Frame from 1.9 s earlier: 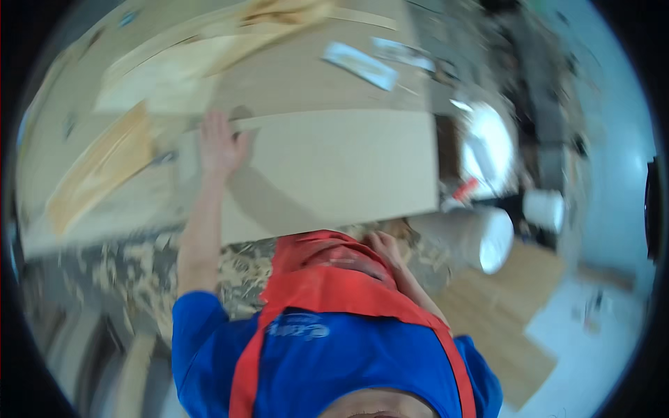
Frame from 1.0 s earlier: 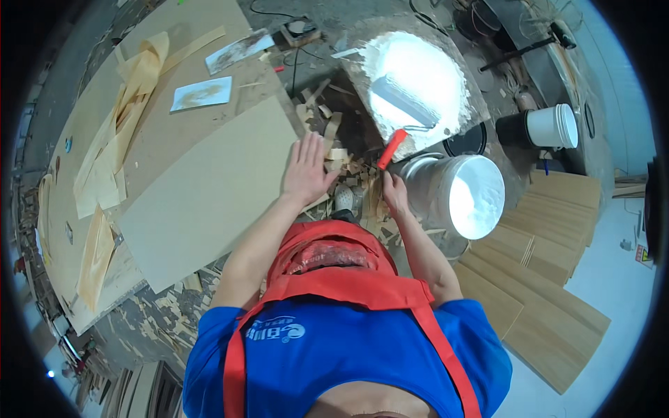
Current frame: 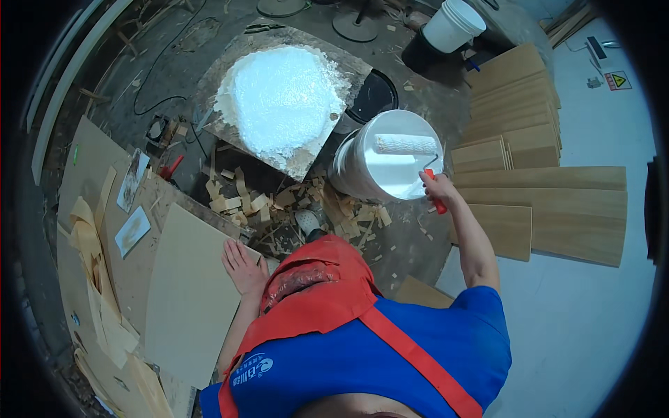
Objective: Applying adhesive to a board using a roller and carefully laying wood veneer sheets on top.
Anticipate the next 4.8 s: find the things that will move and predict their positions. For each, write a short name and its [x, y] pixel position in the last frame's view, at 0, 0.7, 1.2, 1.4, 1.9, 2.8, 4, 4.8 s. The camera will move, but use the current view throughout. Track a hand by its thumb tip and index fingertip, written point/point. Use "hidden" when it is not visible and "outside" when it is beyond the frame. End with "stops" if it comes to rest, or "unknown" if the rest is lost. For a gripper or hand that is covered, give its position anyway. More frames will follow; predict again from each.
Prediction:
paint roller with red handle: [406, 145] [399, 98] [276, 102] [288, 112] [297, 133] [165, 337] [303, 126] [273, 187]
right hand: [421, 170]/[425, 184] [428, 148]/[437, 144] [306, 113]/[315, 129] [303, 134]/[315, 139] [331, 158]/[341, 170] [165, 322]/[163, 310] [329, 147]/[338, 147] [319, 185]/[323, 173]

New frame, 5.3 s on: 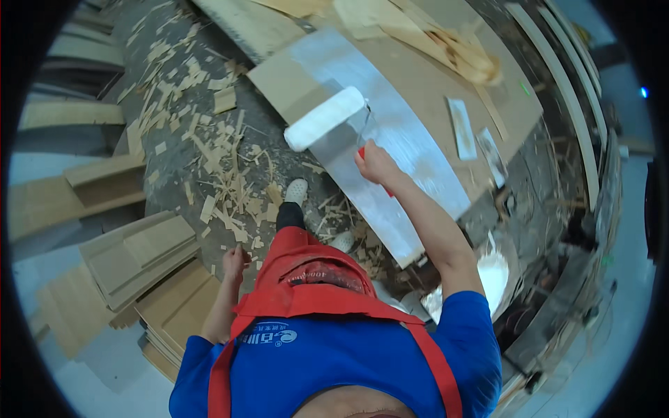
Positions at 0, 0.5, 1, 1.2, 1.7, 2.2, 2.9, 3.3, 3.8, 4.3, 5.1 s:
paint roller with red handle: [325, 119] [290, 106] [361, 145] [337, 55] [338, 47] [336, 39] [297, 71] [290, 98] [315, 152] [262, 81] [302, 72]
left hand: [240, 244]/[245, 253] [221, 208]/[225, 217] [208, 143]/[209, 152] [242, 48]/[237, 54] [264, 42]/[258, 46] [264, 46]/[258, 48] [266, 45]/[261, 48] [266, 44]/[261, 49] [261, 40]/[255, 45] [263, 40]/[257, 44] [255, 38]/[248, 43]
right hand: [356, 153]/[369, 151] [326, 132]/[334, 127] [374, 185]/[387, 188] [329, 85]/[335, 96] [311, 72]/[309, 82] [313, 61]/[309, 72] [267, 100]/[275, 106] [288, 129]/[304, 139] [339, 177]/[354, 180] [288, 110]/[300, 113] [333, 97]/[345, 103]

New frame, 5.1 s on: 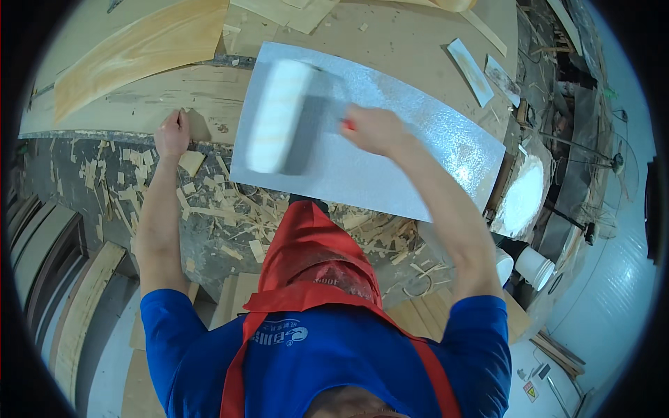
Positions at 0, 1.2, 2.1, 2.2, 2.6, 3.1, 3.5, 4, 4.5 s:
paint roller with red handle: [280, 116] [428, 131] [486, 147] [489, 158] [488, 164] [472, 176] [450, 220] [443, 220] [439, 193]
left hand: [185, 110]/[181, 120] [184, 115]/[181, 125] [291, 248]/[281, 248] [312, 218]/[308, 228] [330, 229]/[321, 229] [336, 236]/[327, 238] [341, 243]/[330, 244] stops
right hand: [342, 127]/[355, 123] [469, 160]/[475, 159] [493, 184]/[495, 192] [482, 200]/[484, 205] [477, 201]/[477, 208] [467, 216]/[463, 217] [450, 254]/[455, 246] [450, 257]/[455, 254] [461, 226]/[465, 223]

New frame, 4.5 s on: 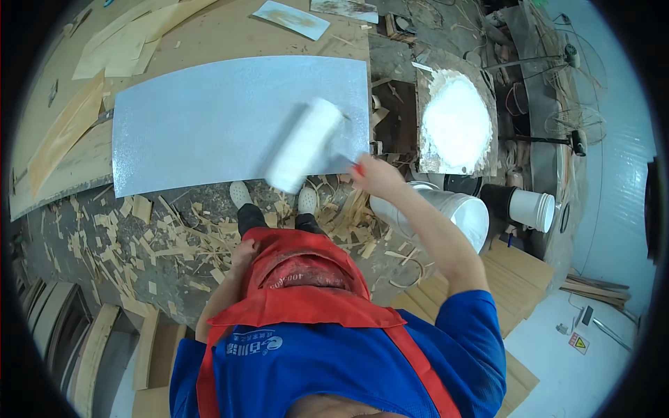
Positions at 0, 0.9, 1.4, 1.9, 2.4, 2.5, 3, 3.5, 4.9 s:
paint roller with red handle: [305, 144] [117, 177] [337, 150] [283, 132] [135, 128] [172, 121] [359, 117] [127, 112] [363, 148]
left hand: [259, 242]/[254, 244] [241, 246]/[243, 254] [265, 231]/[261, 239] [253, 223]/[251, 232] [237, 227]/[237, 237] [240, 224]/[238, 234] [247, 217]/[242, 227] [217, 228]/[218, 238] [292, 130]/[286, 108]
right hand: [352, 170]/[363, 167] [146, 167]/[155, 158] [381, 152]/[389, 143] [329, 139]/[340, 131] [170, 111]/[182, 102] [215, 107]/[226, 98] [404, 123]/[414, 121] [159, 95]/[171, 89] [383, 194]/[389, 199]

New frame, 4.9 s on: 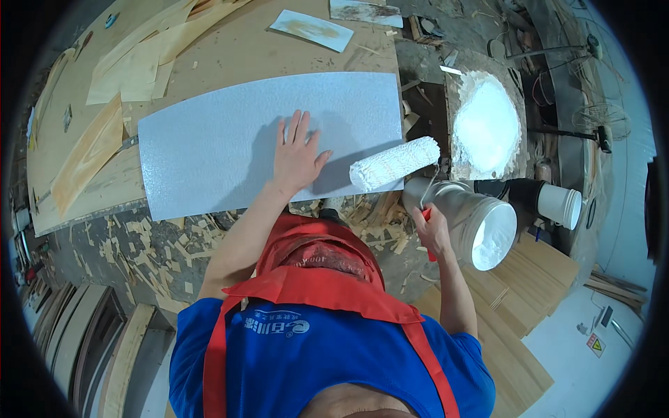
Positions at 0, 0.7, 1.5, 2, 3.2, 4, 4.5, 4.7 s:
paint roller with red handle: [395, 164] [379, 167] [347, 173] [357, 157] [165, 141] [479, 146] stops
left hand: [324, 152]/[316, 130] [309, 248]/[315, 247] [272, 283]/[276, 281] [279, 274]/[277, 278] [266, 279]/[269, 287] [285, 263]/[279, 270] [239, 271]/[243, 275] [201, 284]/[206, 286]
right hand: [415, 210]/[420, 213] [389, 212]/[398, 213] [379, 211]/[389, 204] [405, 176]/[414, 171] [227, 168]/[239, 148] [462, 186]/[464, 185] [296, 193]/[301, 200] [212, 217]/[222, 222]

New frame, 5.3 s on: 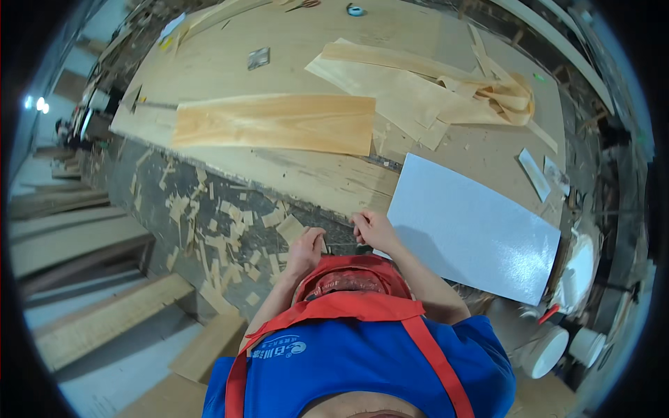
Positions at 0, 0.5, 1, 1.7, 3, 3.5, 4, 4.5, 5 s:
golden wood veneer sheet: [274, 122] [274, 122] [281, 121] [283, 121] [284, 121] [285, 121] [274, 111] [273, 108] [276, 101]
left hand: [321, 235]/[320, 235] [330, 169]/[328, 162] [331, 157]/[338, 145] [331, 154]/[334, 145] [322, 136]/[323, 132] [309, 126]/[309, 124] [324, 101]/[324, 97] [342, 93]/[345, 87] [314, 56]/[317, 56]
right hand: [356, 213]/[353, 222] [365, 186]/[360, 191] [352, 157]/[355, 160] [355, 159]/[355, 160] [376, 107]/[380, 104] [377, 106]/[379, 106] [374, 97]/[374, 97] [364, 95]/[360, 87] [352, 156]/[367, 132]

